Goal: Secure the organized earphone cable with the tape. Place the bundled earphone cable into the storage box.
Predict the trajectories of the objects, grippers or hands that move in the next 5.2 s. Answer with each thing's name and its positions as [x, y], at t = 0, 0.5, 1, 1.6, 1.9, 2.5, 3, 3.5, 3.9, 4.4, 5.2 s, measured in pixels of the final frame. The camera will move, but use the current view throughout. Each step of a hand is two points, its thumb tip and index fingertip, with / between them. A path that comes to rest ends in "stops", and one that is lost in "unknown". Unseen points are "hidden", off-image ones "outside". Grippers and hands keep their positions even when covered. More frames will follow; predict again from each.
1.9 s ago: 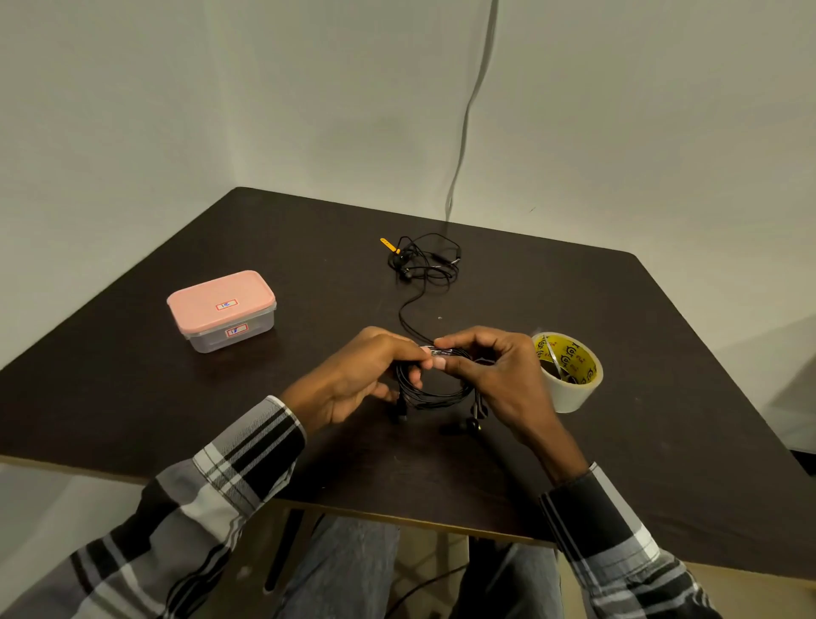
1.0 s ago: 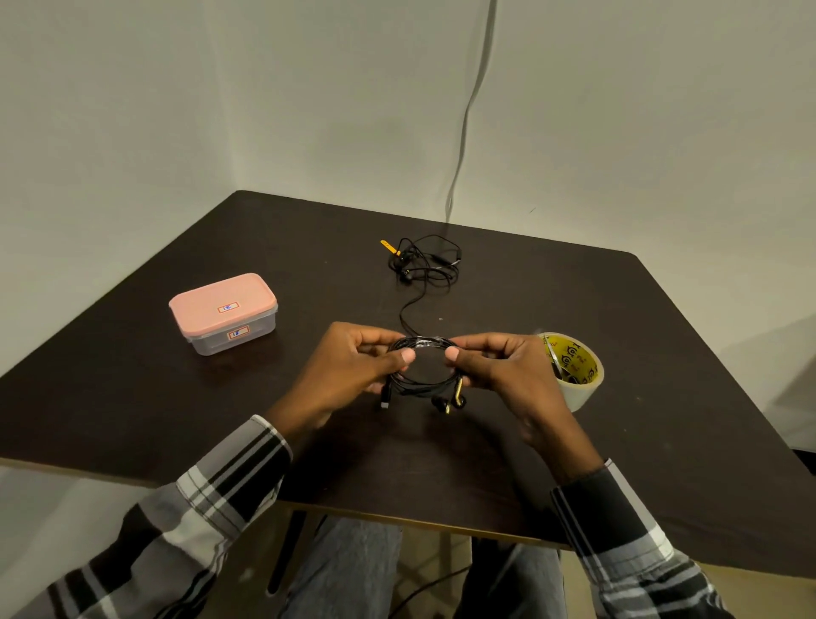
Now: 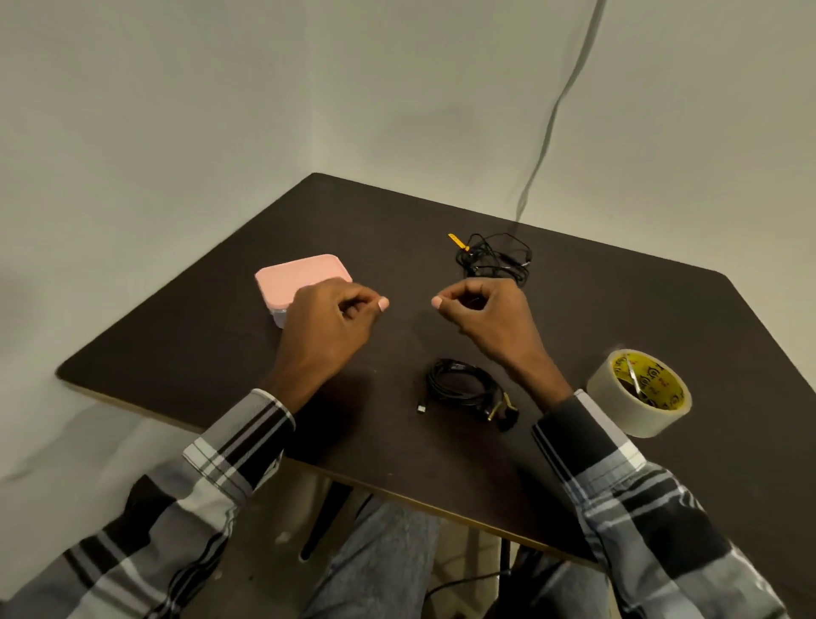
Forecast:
coiled black earphones bound with tape: [464, 388] [464, 388] [464, 388] [464, 388] [464, 388] [464, 388] [461, 387] [440, 322] [357, 282] [351, 303] [342, 311]
pink box lid: [301, 277] [307, 280] [357, 305] [366, 257] [359, 285] [367, 286] stops
clear plastic storage box: [281, 316] [310, 309] [361, 338] [354, 314] [352, 317] stops
left hand: [382, 299]/[378, 299] [323, 314]/[260, 258] [342, 344]/[319, 281] [349, 340]/[314, 268] [348, 340]/[313, 268] [372, 327]/[371, 307] [446, 372]/[431, 379] [413, 311]/[412, 298] [335, 279]/[334, 270] [342, 295]/[337, 277] [319, 293]/[325, 302]
right hand: [435, 298]/[438, 304] [329, 311]/[345, 260] [390, 332]/[395, 286] [407, 256]/[398, 255] [394, 272]/[392, 274] [480, 322]/[487, 330] [485, 378]/[485, 376] [471, 305]/[471, 300] [382, 262]/[384, 259] [379, 288]/[385, 288] [371, 293]/[374, 294]

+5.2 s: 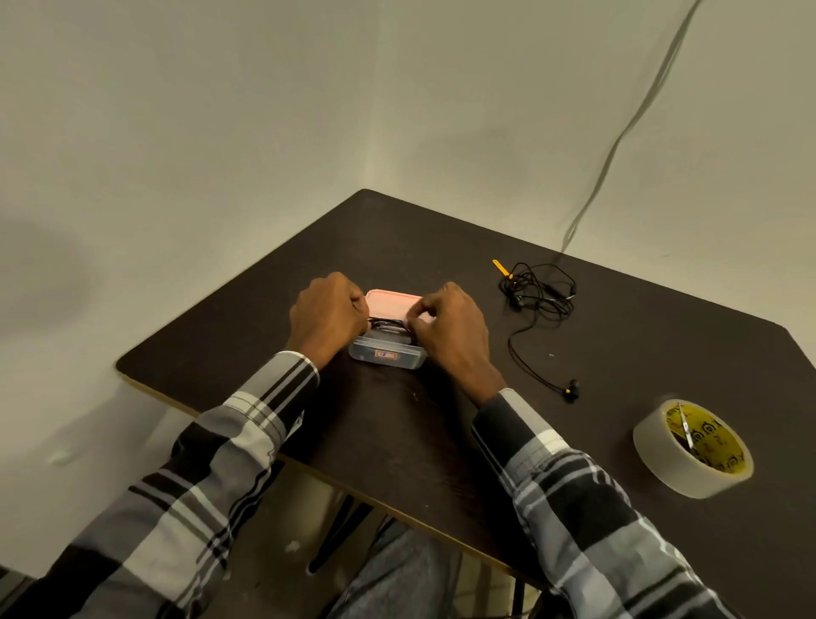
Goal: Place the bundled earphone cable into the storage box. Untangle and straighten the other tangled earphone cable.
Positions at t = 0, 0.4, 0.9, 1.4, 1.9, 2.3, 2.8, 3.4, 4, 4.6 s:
coiled black earphones bound with tape: [389, 333] [410, 337] stops
black earphones with yellow strap: [538, 292] [538, 292] [544, 293] [571, 306] [566, 342] [542, 341] [541, 330] [554, 328] [575, 315] [572, 345]
left hand: [360, 310]/[365, 319] [397, 287]/[390, 289] [508, 338]/[498, 342] [566, 337]/[573, 303] [549, 365]/[553, 334] [532, 324]/[538, 318] [570, 279]/[581, 282] [501, 270]/[516, 279] [465, 290]/[481, 293] [615, 313]/[620, 297]
right hand: [410, 313]/[412, 314] [484, 318]/[486, 318] [546, 354]/[543, 359] [610, 338]/[583, 331] [680, 327]/[648, 324] [610, 396]/[592, 397] [588, 342]/[588, 305] [652, 288]/[634, 301] [710, 266]/[684, 273] [691, 256]/[669, 270]

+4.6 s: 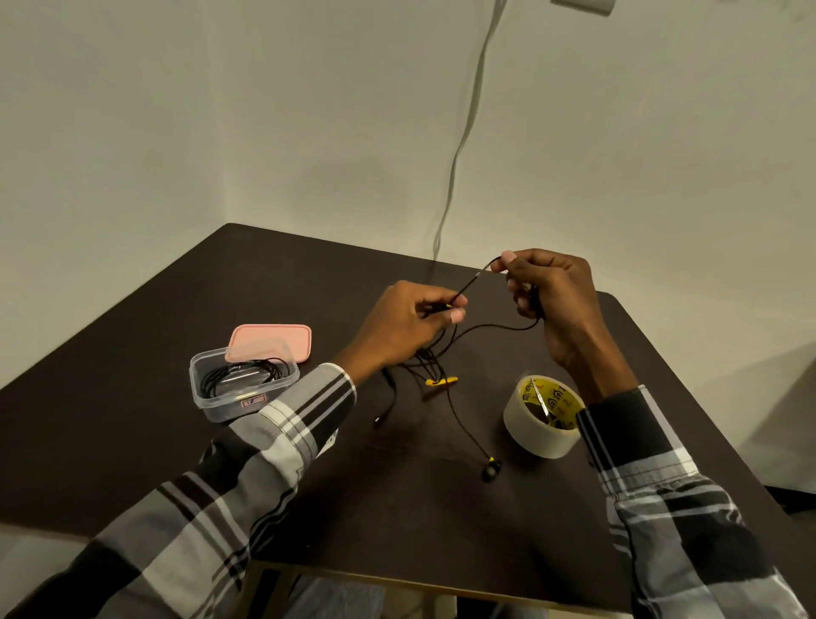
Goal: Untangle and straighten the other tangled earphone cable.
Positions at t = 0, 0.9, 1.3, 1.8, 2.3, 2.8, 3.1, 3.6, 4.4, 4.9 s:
black earphones with yellow strap: [436, 347] [397, 355] [415, 320] [441, 325] [453, 303] [460, 317] [458, 312] [465, 302] [456, 300] [454, 301]
left hand: [460, 312]/[464, 297] [384, 291]/[392, 289] [409, 257]/[427, 243] [425, 261]/[427, 256] [372, 273]/[373, 263] [399, 298]/[390, 313] [392, 266]/[361, 274] [409, 260]/[388, 325] [406, 275]/[400, 310] [386, 288]/[380, 329]
right hand: [505, 255]/[492, 268] [500, 303]/[498, 300] [486, 328]/[485, 342] [468, 290]/[463, 287] [514, 280]/[507, 278] [488, 287]/[526, 270] [483, 297]/[516, 279] [511, 284]/[543, 261] [530, 266]/[531, 271] [541, 282]/[547, 269]

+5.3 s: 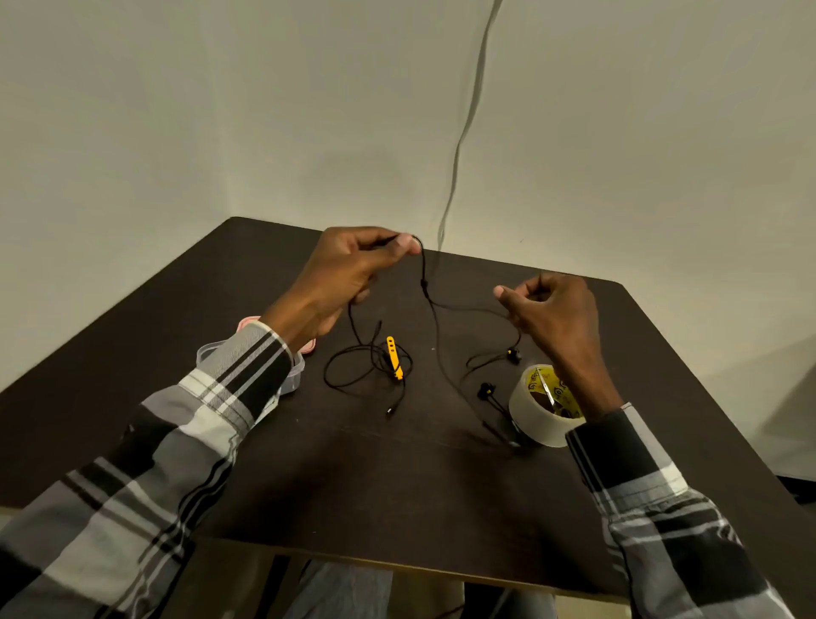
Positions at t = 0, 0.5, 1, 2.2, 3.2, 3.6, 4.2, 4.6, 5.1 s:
black earphones with yellow strap: [426, 294] [448, 258] [430, 275] [399, 201] [456, 211] [447, 219] [471, 241] [467, 214] [446, 261]
left hand: [407, 237]/[415, 251] [399, 189]/[413, 214] [368, 229]/[366, 226] [418, 122]/[417, 146] [451, 204]/[439, 221] [395, 193]/[391, 209] [465, 214]/[461, 226] [397, 207]/[396, 225] [458, 233]/[452, 254]
right hand: [499, 286]/[511, 300] [462, 286]/[450, 293] [506, 253]/[494, 254] [500, 316]/[483, 304] [520, 221]/[507, 222] [552, 235]/[537, 239] [483, 222]/[475, 219] [563, 215]/[554, 218] [452, 246]/[448, 235]

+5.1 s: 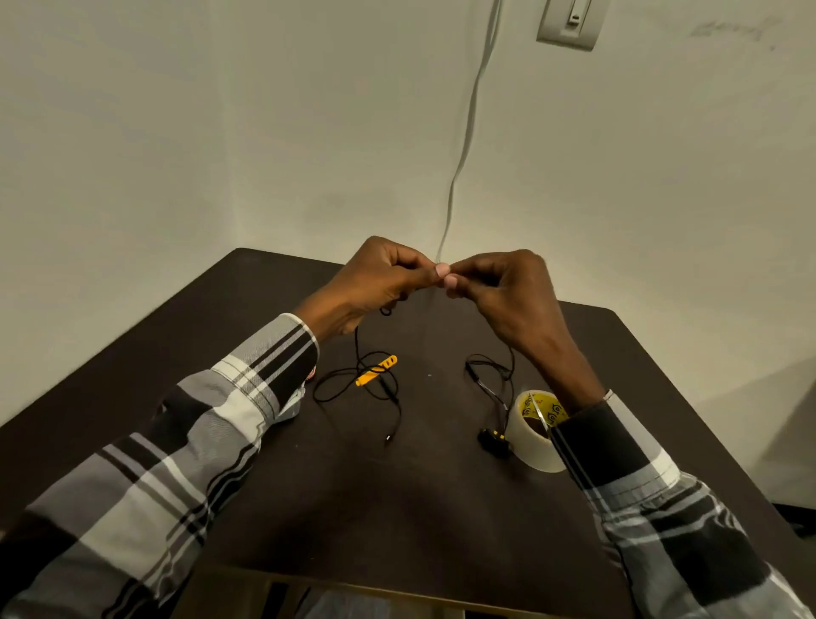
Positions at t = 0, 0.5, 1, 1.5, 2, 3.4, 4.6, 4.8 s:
black earphones with yellow strap: [440, 294] [468, 259] [450, 260] [430, 359] [460, 281] [443, 319] [438, 379] [444, 379]
left hand: [450, 268]/[446, 287] [406, 273]/[406, 287] [375, 249]/[378, 265] [424, 261]/[424, 279] [399, 266]/[398, 285] [403, 272]/[402, 296] [424, 277]/[417, 310] [425, 285]/[422, 313]
right hand: [446, 279]/[442, 269] [543, 231]/[540, 230] [541, 251]/[530, 276] [426, 275]/[426, 266] [548, 208]/[540, 215] [492, 244]/[486, 248] [423, 302]/[415, 270] [432, 293]/[429, 293]

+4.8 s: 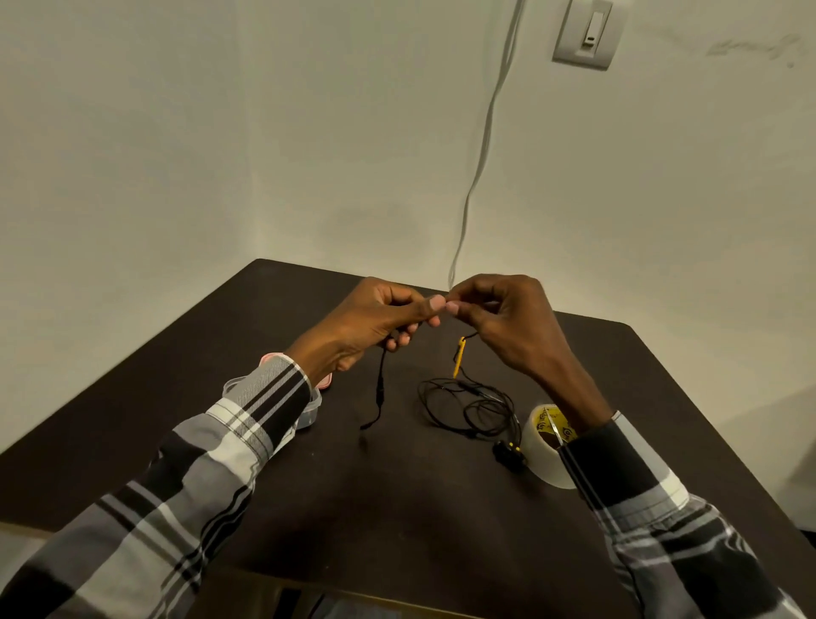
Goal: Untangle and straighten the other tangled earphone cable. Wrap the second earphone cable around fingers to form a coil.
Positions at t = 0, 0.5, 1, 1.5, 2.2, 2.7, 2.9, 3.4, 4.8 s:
black earphones with yellow strap: [459, 389] [477, 390] [465, 403] [471, 395] [448, 396] [490, 400] [482, 403] [435, 386] [426, 307]
left hand: [441, 296]/[438, 323] [414, 289]/[413, 314] [439, 296]/[439, 320] [432, 341]/[436, 364] [395, 233]/[403, 250] [428, 339]/[438, 338] [441, 365]/[455, 375] [415, 295]/[426, 298] [340, 219]/[356, 224]
right hand: [447, 304]/[445, 303] [540, 254]/[530, 261] [447, 314]/[435, 314] [511, 267]/[501, 273] [455, 373]/[446, 385] [506, 281]/[497, 288] [490, 260]/[481, 268] [435, 384]/[428, 403] [474, 351]/[454, 370]

